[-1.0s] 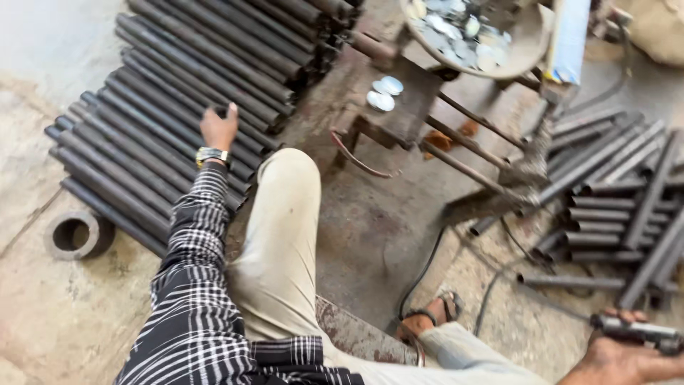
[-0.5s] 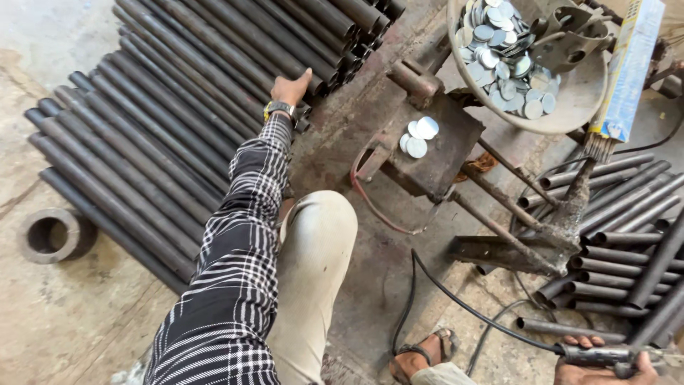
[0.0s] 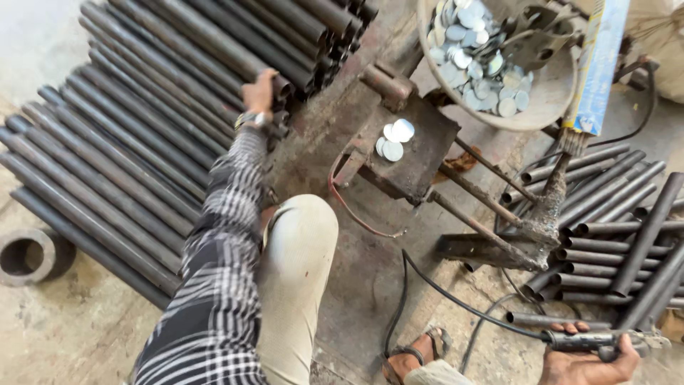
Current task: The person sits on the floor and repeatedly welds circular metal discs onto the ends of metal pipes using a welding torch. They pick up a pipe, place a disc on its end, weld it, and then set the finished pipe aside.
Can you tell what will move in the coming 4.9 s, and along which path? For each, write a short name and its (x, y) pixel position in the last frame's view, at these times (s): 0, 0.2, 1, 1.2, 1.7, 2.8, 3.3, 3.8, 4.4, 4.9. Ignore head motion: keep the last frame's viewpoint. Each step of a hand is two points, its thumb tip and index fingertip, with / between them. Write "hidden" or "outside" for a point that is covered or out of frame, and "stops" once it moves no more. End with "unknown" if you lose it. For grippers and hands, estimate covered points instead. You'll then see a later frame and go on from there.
dark steel pipe: (216, 38) (178, 29) (523, 182) (619, 353) outside (426, 203) (424, 244) stops
black welding electrode holder with cable: (598, 342) (604, 353) outside outside outside outside (604, 382) (517, 307) (500, 271) (507, 275)
shiny round metal disc: (402, 130) (402, 130) (402, 130) (402, 130) (402, 130) (402, 130) (402, 130) (402, 130) (393, 155) (411, 160)
left hand: (270, 70)/(258, 81) (227, 40)/(230, 49) (541, 268)/(527, 203) outside/(543, 349) outside (424, 184)/(442, 192) (403, 150)/(398, 150) (390, 149)/(379, 125) (388, 152)/(379, 108) (396, 155)/(397, 106)
right hand: (627, 343)/(598, 336) (628, 351)/(606, 339) outside outside outside outside (562, 357)/(631, 374) (494, 298)/(535, 286) (473, 268)/(518, 255) (479, 272)/(519, 256)

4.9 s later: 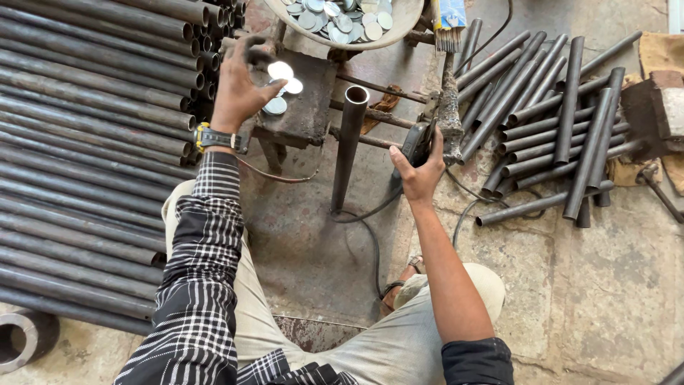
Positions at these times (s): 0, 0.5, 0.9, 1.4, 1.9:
black welding electrode holder with cable: (418, 142) (410, 139) (413, 142) (410, 143) (404, 142)
shiny round metal disc: (280, 72) (340, 85) (325, 76) (351, 83) (356, 88)
left hand: (287, 85)/(263, 40) (335, 102)/(316, 43) (319, 93)/(308, 36) (346, 99)/(321, 37) (353, 104)/(346, 61)

